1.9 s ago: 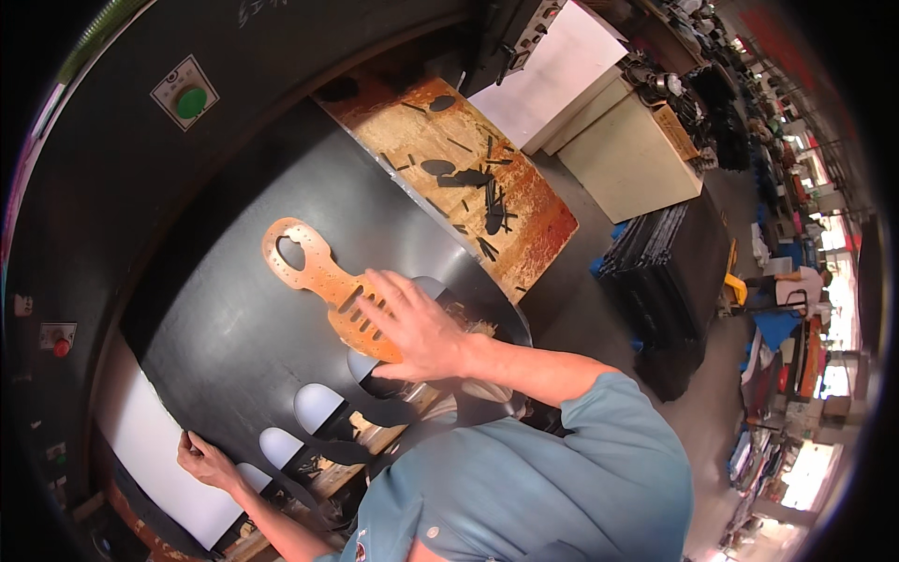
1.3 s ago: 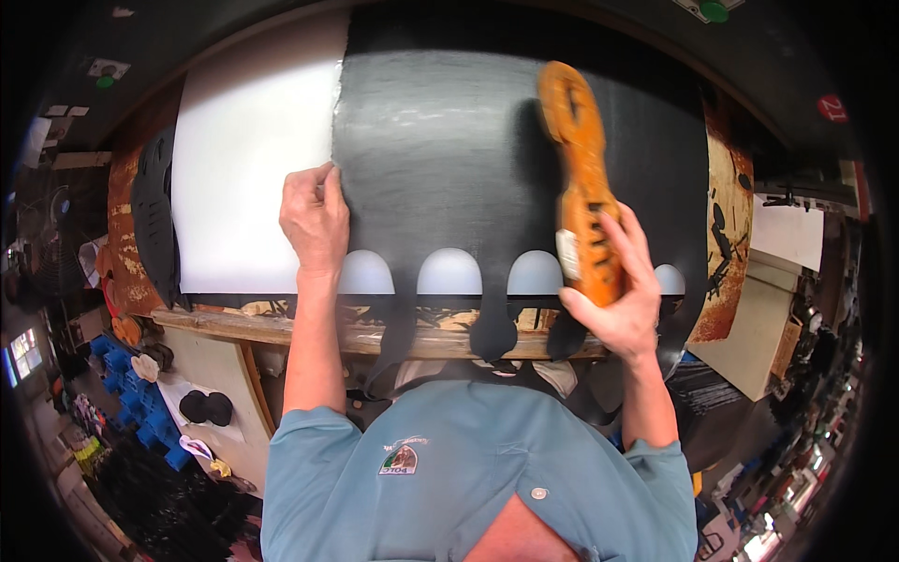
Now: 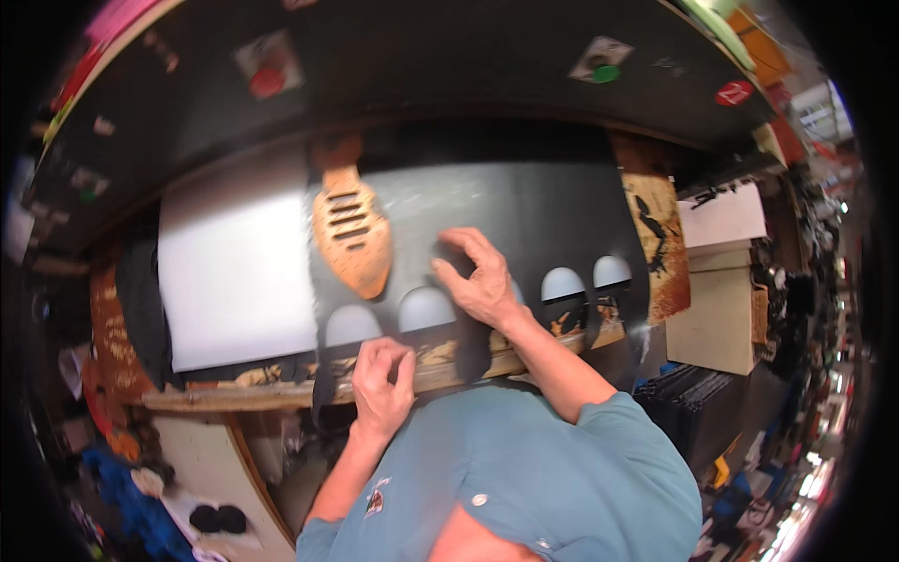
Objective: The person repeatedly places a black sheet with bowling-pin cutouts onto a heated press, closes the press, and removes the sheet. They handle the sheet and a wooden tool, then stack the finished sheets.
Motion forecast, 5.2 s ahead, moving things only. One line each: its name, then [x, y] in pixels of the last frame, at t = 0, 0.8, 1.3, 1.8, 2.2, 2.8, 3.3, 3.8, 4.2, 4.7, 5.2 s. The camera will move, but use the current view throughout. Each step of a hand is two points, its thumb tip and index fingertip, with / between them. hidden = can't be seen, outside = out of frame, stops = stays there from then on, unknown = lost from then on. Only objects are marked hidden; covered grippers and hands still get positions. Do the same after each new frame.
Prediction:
orange sole-shaped cutting die: [347, 218] [347, 218] [347, 218] [347, 218] [356, 284] [389, 280] [403, 290] [445, 270] [430, 255] [412, 257] [412, 257]
black slotted sole piece: hidden hidden hidden hidden hidden hidden [373, 315] [276, 291] [268, 315] [313, 358] [260, 361]
worn sliding press table: [421, 377] [466, 345] [453, 349] [410, 424] stops
left hand: [408, 354]/[406, 354] [422, 352]/[418, 348] [427, 356]/[414, 349] [447, 395]/[441, 390] [317, 353]/[313, 330] [337, 330]/[324, 307] [388, 350]/[386, 331] [242, 350]/[237, 335] [257, 355]/[259, 337] [311, 365]/[305, 348] [267, 324]/[259, 321]
right hand: [434, 263]/[442, 232] [557, 327]/[564, 334] [533, 342]/[542, 351] [551, 360]/[551, 363] [388, 356]/[402, 292] [406, 338]/[406, 265] [429, 338]/[414, 270] [465, 326]/[466, 252] [435, 304]/[441, 252] [305, 300]/[308, 255] [432, 212]/[419, 207]

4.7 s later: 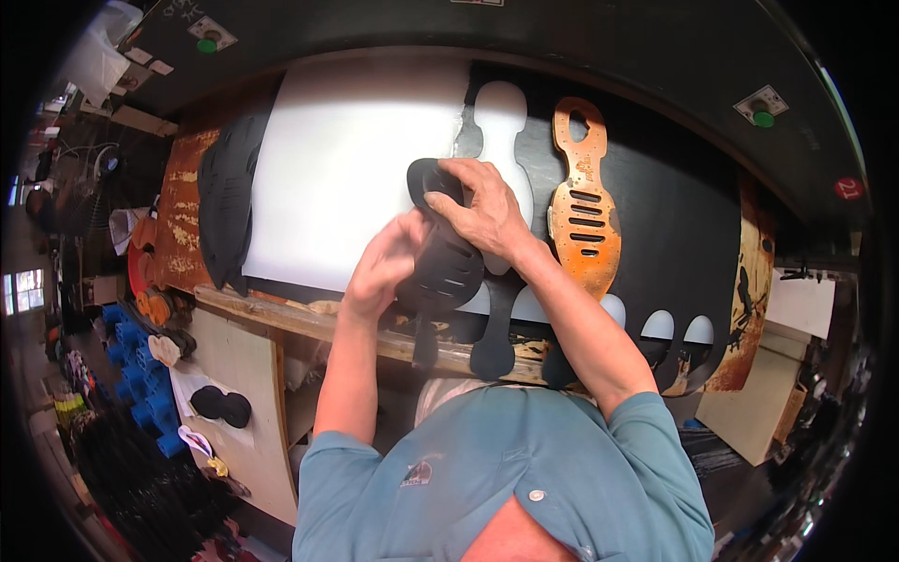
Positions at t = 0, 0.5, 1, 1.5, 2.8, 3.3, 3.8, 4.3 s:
orange sole-shaped cutting die: [583, 200] [583, 200] [583, 200] [585, 177] [540, 175] stops
black slotted sole piece: [441, 246] [369, 233] [228, 185] [240, 181] hidden hidden hidden hidden
worn sliding press table: [457, 362] [457, 362] [457, 362] [457, 362] [521, 328] [550, 334] [548, 341] [501, 344]
left hand: [413, 262]/[412, 243] [373, 209]/[366, 202] [250, 146]/[241, 135] [500, 204]/[497, 171] [518, 306]/[509, 311] [562, 310]/[558, 297] [562, 312]/[561, 300] [525, 303]/[521, 299]
right hand: [426, 197]/[441, 156] [587, 157]/[571, 150] [741, 229]/[765, 230] [564, 251]/[593, 198] [756, 217]/[757, 216] [643, 308]/[648, 310] [642, 314]/[644, 315] [581, 261]/[611, 224]

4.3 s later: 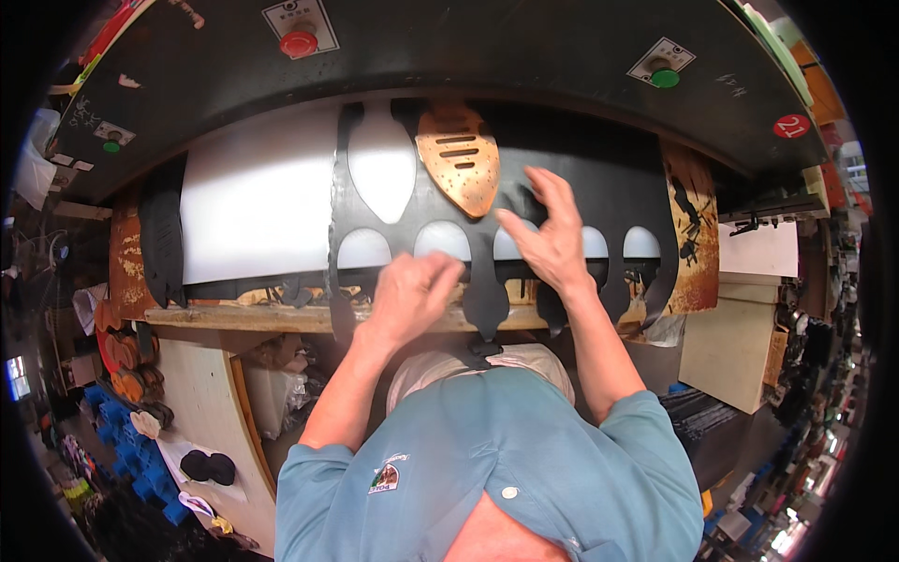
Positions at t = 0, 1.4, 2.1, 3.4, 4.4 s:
orange sole-shaped cutting die: [455, 149] [513, 155] [550, 160] [555, 133] [555, 133]
black slotted sole piece: hidden [401, 157] [405, 191] [167, 205] [167, 205]
worn sliding press table: [435, 318] [456, 331] stops
left hand: [453, 271]/[449, 268] [348, 226]/[356, 216] [376, 227]/[385, 219] [212, 179]/[203, 169] [383, 195]/[389, 176]
right hand: [503, 215]/[527, 174] [538, 197]/[518, 157] [534, 211]/[557, 162] [601, 199]/[625, 170] [606, 181]/[619, 159]

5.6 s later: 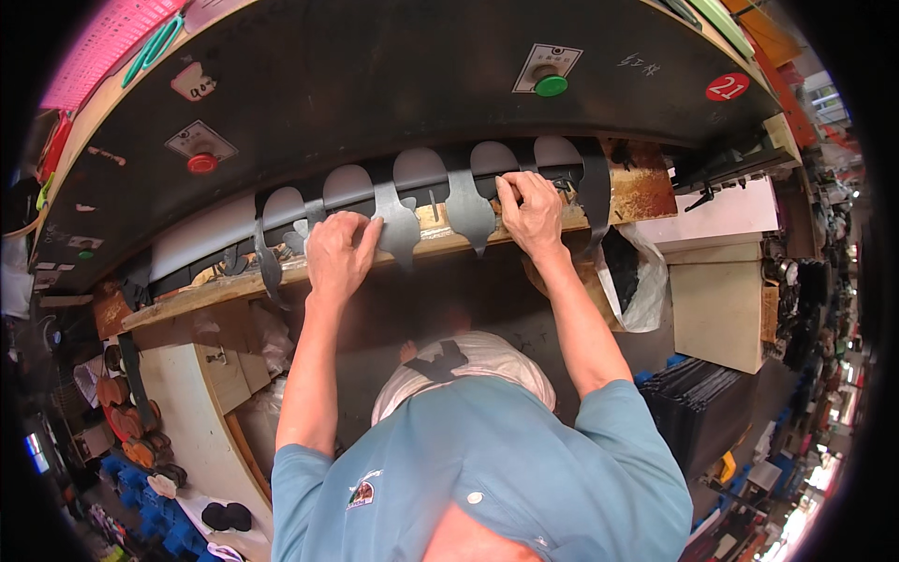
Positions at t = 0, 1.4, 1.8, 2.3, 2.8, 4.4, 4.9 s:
orange sole-shaped cutting die: hidden [429, 85] [459, 79] [462, 86] [492, 97] [496, 104] hidden
black slotted sole piece: hidden hidden hidden [443, 76] [356, 80] [143, 188] hidden
worn sliding press table: [428, 244] [384, 272] [384, 272] [384, 272] [384, 272] [402, 251] [421, 251]
left hand: [379, 224]/[365, 231] [418, 174]/[407, 139] [433, 175]/[416, 137] [456, 168]/[458, 150] [324, 171]/[325, 164] [376, 237]/[371, 237] [371, 217]/[362, 226]
right hand: [502, 185]/[505, 186] [434, 141]/[441, 95] [484, 110]/[487, 93] [483, 119]/[475, 104] [507, 136]/[510, 111] [490, 124]/[520, 90] [523, 127]/[522, 124]

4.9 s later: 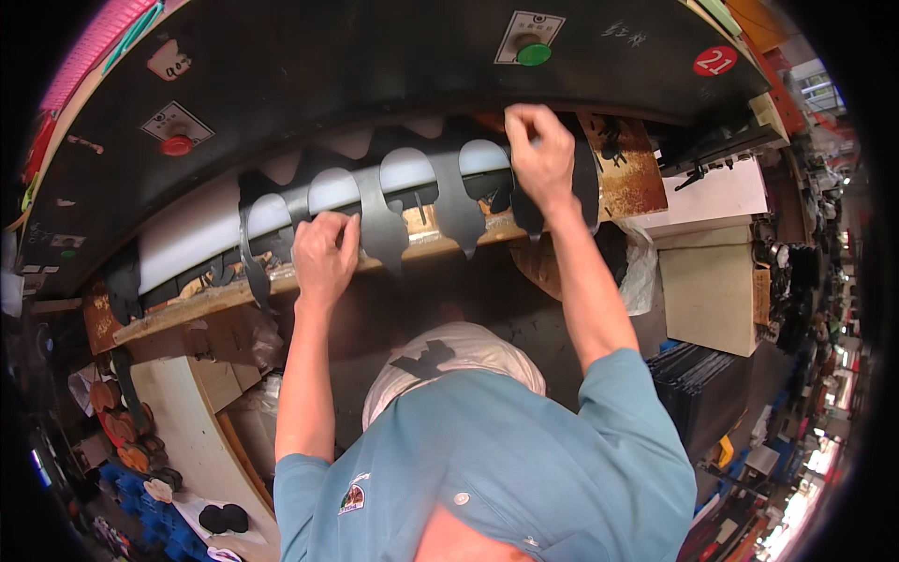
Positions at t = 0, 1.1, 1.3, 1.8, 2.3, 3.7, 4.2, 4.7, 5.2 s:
orange sole-shaped cutting die: hidden [483, 105] [483, 105] [491, 90] [492, 92] [533, 131] [525, 137] [634, 137] [634, 144]
black slotted sole piece: hidden hidden hidden hidden hidden [512, 110] [512, 126] [379, 112] [386, 107]
worn sliding press table: [407, 253] [412, 273] [416, 292] [416, 318] stops
left hand: [355, 219]/[346, 229] [371, 237]/[360, 233] [373, 227]/[360, 218] [462, 177]/[461, 138] [450, 113]/[444, 86] [548, 172]/[512, 124] [501, 188]/[504, 137] [336, 139]/[348, 131] [350, 134]/[359, 128]
right hand: [507, 120]/[505, 117] [494, 194]/[494, 192] [504, 150]/[523, 121] [488, 128]/[492, 84] [493, 123]/[496, 87] [544, 154]/[536, 131] [538, 149]/[524, 130] [682, 155]/[633, 122] [667, 147]/[635, 128]

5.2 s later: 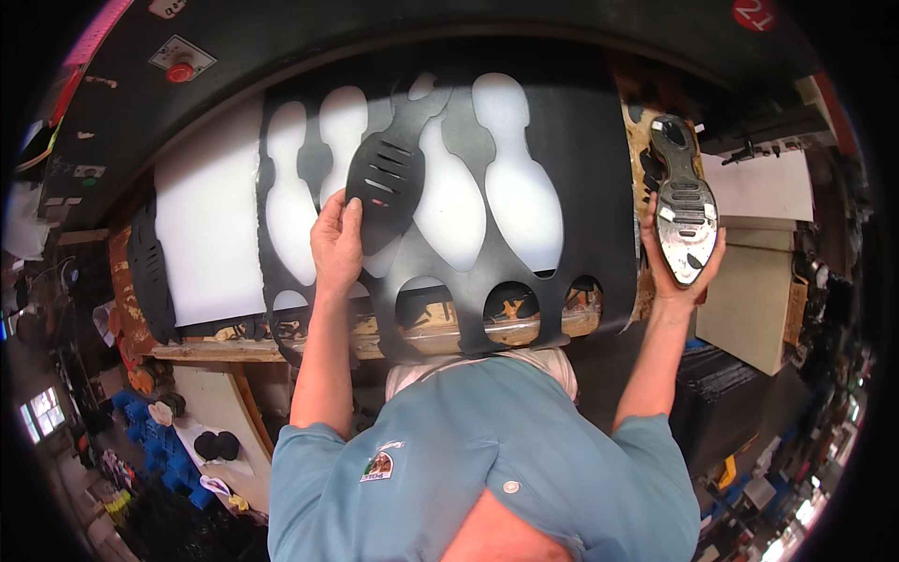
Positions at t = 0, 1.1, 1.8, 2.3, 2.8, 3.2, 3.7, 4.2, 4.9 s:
orange sole-shaped cutting die: [684, 204] [684, 190] [686, 174] [683, 183] [624, 137] [617, 135] [594, 123] [596, 131] [599, 140]
large black rubber sheet with cutouts: [471, 183] [471, 183] [471, 183] [481, 171] [492, 168] [477, 154] [489, 165] stops
black slotted sole piece: [393, 162] [360, 223] [149, 265] stops
left hand: [354, 200]/[365, 188] [324, 251]/[326, 228] [208, 205]/[206, 194] [550, 209]/[552, 164] [485, 101]/[454, 86] [464, 83]/[456, 96] [493, 115]/[482, 83] [551, 156]/[544, 116] [503, 209]/[515, 187]
right hand: [718, 230]/[688, 190] [658, 208]/[679, 198] [666, 204]/[686, 191] [655, 222]/[688, 188] [603, 196]/[628, 142] [596, 194]/[620, 144] [572, 189]/[594, 130] [579, 199]/[602, 141] [590, 216]/[619, 163]

